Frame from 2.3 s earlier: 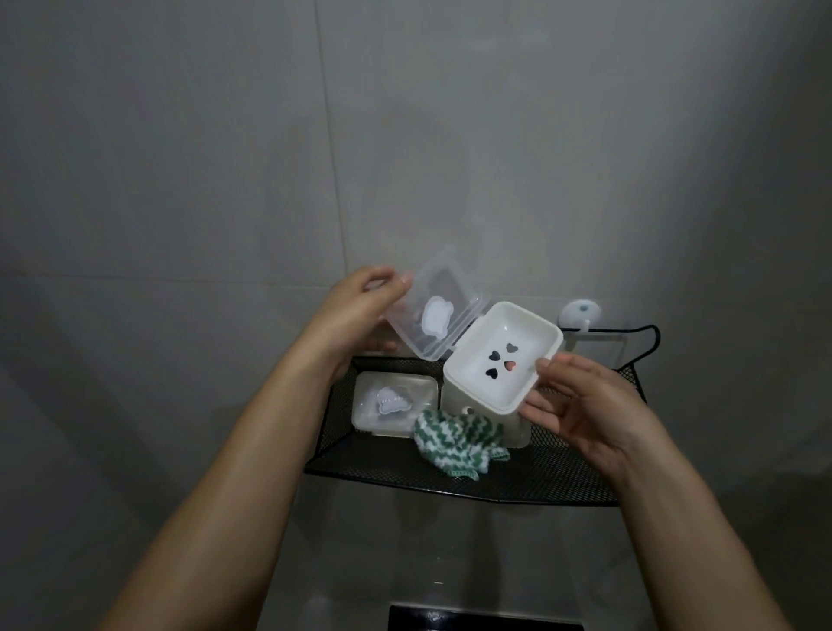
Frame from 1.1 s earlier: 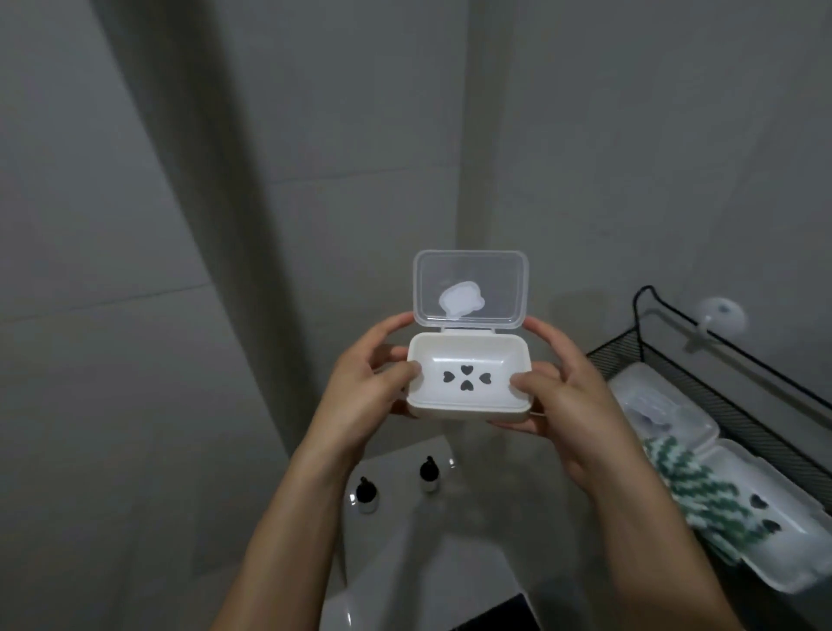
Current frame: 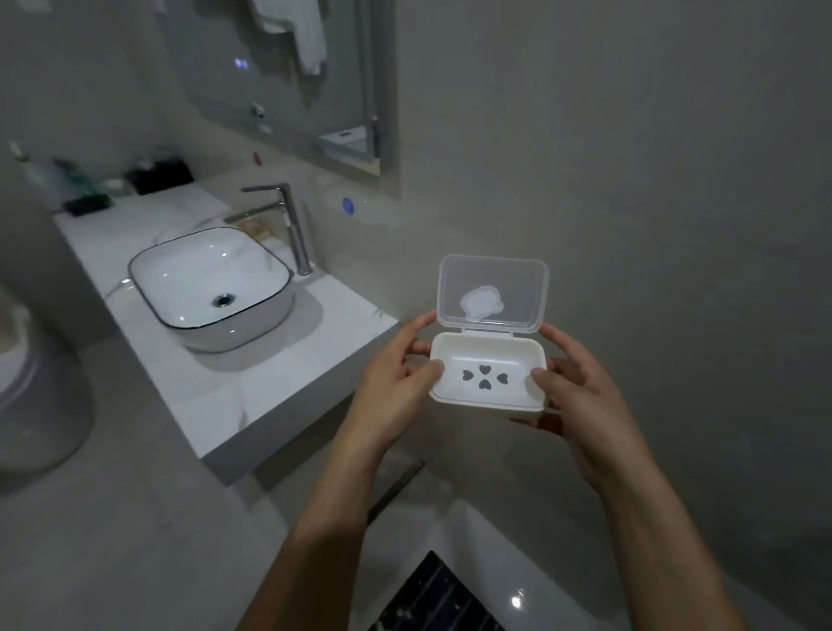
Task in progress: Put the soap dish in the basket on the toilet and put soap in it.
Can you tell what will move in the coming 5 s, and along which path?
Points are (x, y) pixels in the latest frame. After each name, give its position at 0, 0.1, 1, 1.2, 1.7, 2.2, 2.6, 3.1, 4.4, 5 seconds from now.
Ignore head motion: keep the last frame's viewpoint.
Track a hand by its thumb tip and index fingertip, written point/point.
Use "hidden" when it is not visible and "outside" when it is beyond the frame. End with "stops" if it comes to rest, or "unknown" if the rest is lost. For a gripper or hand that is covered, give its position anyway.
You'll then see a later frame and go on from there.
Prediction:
white soap dish with clear lid: (487, 368) (430, 363) (96, 368) (58, 373) outside outside outside outside outside outside
left hand: (433, 366)/(439, 313) (377, 366)/(379, 315) (41, 406)/outside (0, 410)/outside outside outside outside outside outside outside
right hand: (533, 375)/(534, 323) (476, 366)/(473, 315) (139, 339)/(107, 310) (99, 343)/(71, 317) (7, 324)/outside outside outside outside outside outside

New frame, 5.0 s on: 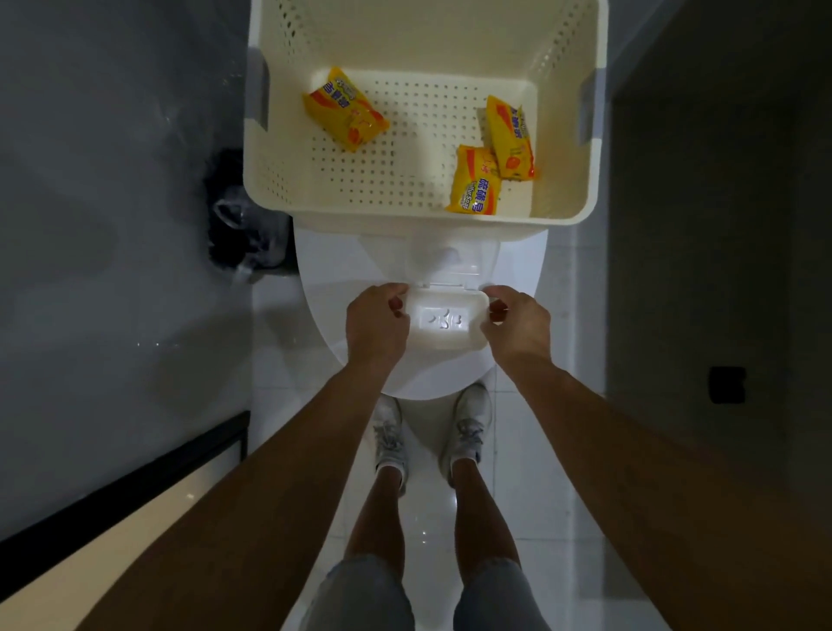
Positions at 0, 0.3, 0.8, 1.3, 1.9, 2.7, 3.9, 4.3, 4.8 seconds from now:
yellow wrapped soap bar: (511, 138) (511, 138) (511, 138) (511, 138) (513, 130) (434, 91) (465, 254) (449, 322) (450, 321)
left hand: (396, 313)/(402, 283) (401, 315)/(405, 290) (393, 272)/(388, 247) (414, 132)/(406, 101) (516, 120)/(512, 95) (429, 104)/(418, 57) (425, 256)/(410, 230) (420, 320)/(412, 306) (421, 309)/(416, 298)
right hand: (488, 319)/(482, 295) (490, 313)/(481, 295) (572, 264)/(577, 247) (531, 141)/(535, 130) (501, 152)/(519, 145) (476, 152)/(475, 136) (486, 264)/(498, 267) (467, 325)/(473, 326) (477, 318)/(475, 315)

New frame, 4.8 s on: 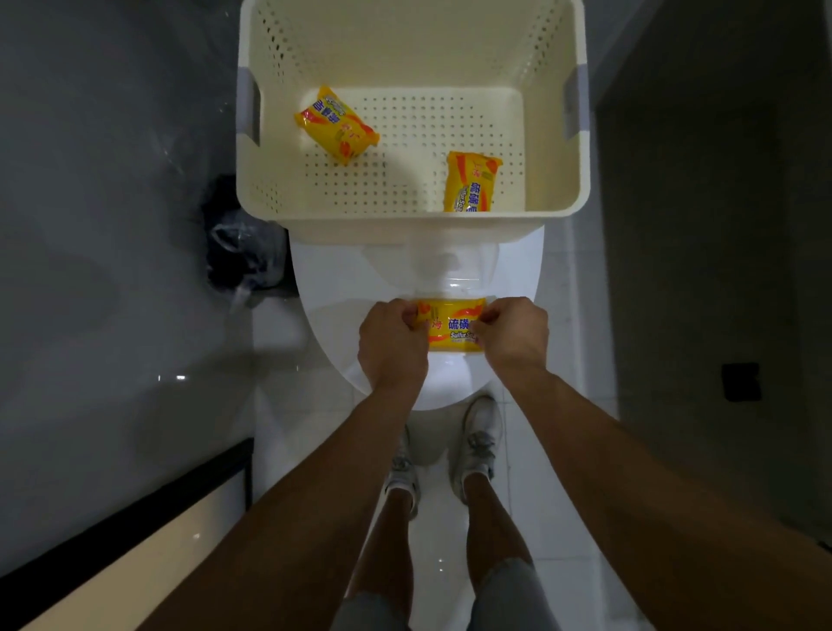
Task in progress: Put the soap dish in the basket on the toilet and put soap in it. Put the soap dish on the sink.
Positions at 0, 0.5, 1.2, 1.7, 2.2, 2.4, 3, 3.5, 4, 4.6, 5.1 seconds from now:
white soap dish with clear lid: (451, 330) (450, 328) (451, 327) (459, 326) (682, 206) outside hidden hidden hidden outside outside
yellow wrapped soap bar: (451, 325) (451, 325) (451, 327) (459, 326) (706, 198) hidden hidden hidden hidden outside outside
left hand: (421, 314)/(415, 304) (419, 302)/(398, 279) (413, 324)/(409, 318) (426, 327)/(415, 310) (638, 195)/(618, 137) unknown
right hand: (479, 321)/(476, 318) (487, 306)/(501, 278) (501, 329)/(499, 328) (491, 338)/(500, 329) (807, 246)/(820, 217) unknown

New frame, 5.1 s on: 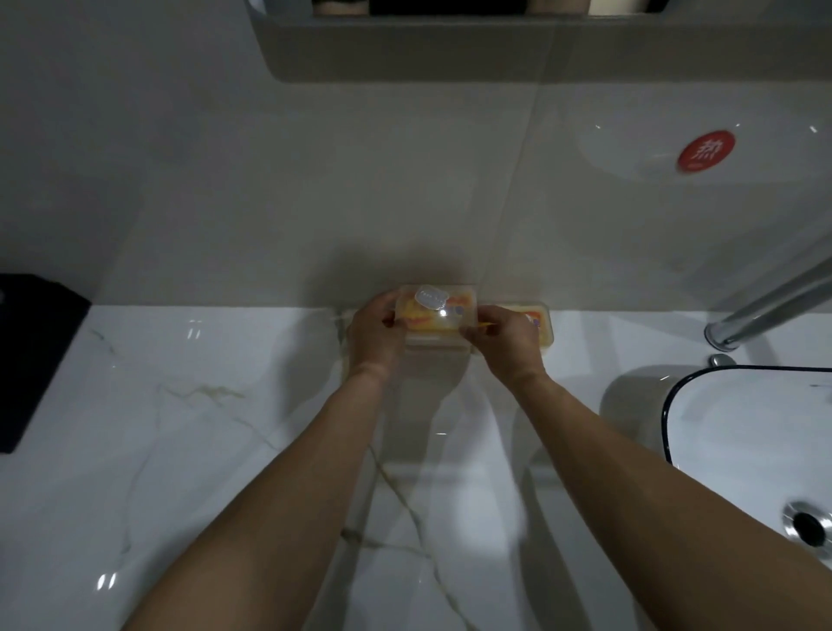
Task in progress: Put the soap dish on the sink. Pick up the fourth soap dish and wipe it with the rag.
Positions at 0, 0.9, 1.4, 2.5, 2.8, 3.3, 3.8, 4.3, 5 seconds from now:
white soap dish with clear lid: (435, 314) (437, 311) (454, 317) (454, 317) (454, 317) hidden hidden hidden hidden
yellow wrapped soap bar: (435, 312) (437, 310) hidden (509, 376) (509, 376) hidden hidden hidden hidden
left hand: (400, 324)/(411, 295) (411, 323)/(402, 298) (455, 290)/(442, 237) unknown
right hand: (464, 329)/(466, 320) (474, 338)/(479, 314) (523, 315)/(553, 265) unknown

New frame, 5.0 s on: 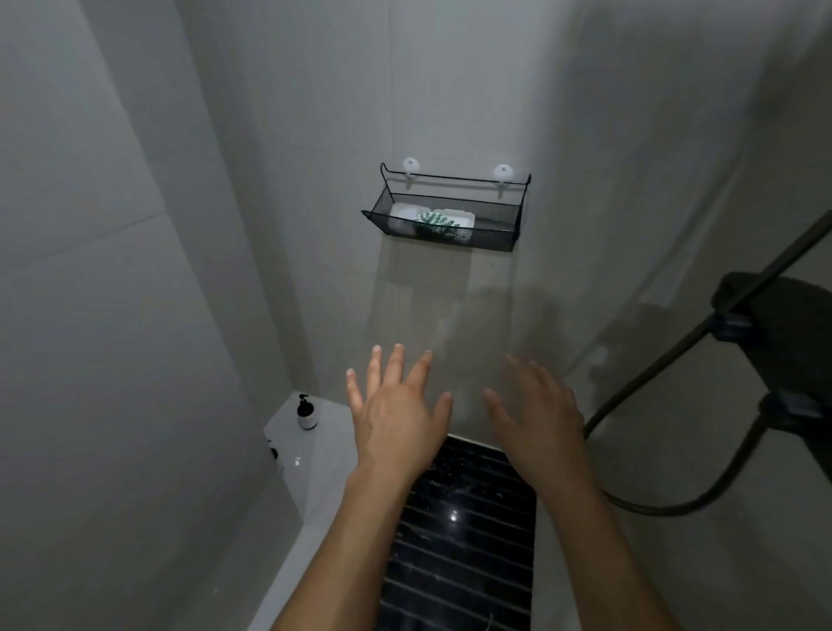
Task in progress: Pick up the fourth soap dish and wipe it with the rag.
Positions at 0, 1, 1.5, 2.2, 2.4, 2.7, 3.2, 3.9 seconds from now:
white soap dish with clear lid: (452, 225) (452, 225) (452, 225) (450, 223) (456, 224) (467, 199) (474, 186) (467, 178)
green and white striped rag: (437, 226) (437, 226) (445, 225) (439, 229) (437, 222) (433, 188) (464, 169) (453, 170)
left hand: (448, 386)/(426, 344) (424, 207)/(417, 189) (442, 217)/(440, 205) (430, 221)/(436, 217) (428, 213)/(432, 208) (434, 178)/(438, 168) (466, 165)/(467, 157) (447, 167)/(460, 154)
right hand: (488, 392)/(510, 357) (457, 204)/(471, 194) (468, 213)/(476, 214) (463, 225)/(468, 219) (472, 224)/(472, 217) (474, 206)/(480, 191) (477, 194)/(481, 168) (472, 191)/(472, 162)

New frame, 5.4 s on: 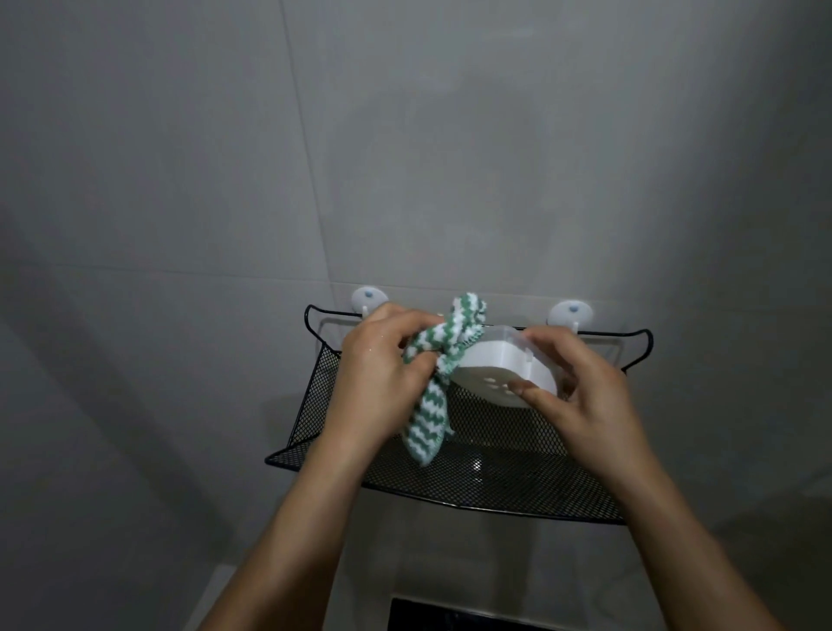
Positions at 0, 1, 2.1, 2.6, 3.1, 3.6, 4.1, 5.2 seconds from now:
white soap dish with clear lid: (502, 366) (512, 357) (501, 365) (499, 375) (525, 380) (569, 382) (536, 367) (522, 373)
green and white striped rag: (439, 358) (467, 347) (436, 427) (448, 437) (448, 437) (462, 450) (494, 331) (533, 310)
left hand: (429, 347)/(444, 318) (450, 335)/(479, 298) (433, 412)/(454, 389) (458, 345)/(454, 342) (482, 343)/(480, 340) (441, 437)/(462, 427) (471, 324)/(484, 298) (528, 328)/(551, 315)
right hand: (508, 385)/(516, 343) (508, 383)/(524, 342) (515, 389)/(525, 338) (517, 398)/(509, 347) (555, 394)/(533, 388) (594, 393)/(579, 378) (569, 385)/(551, 352) (543, 356)/(525, 337)

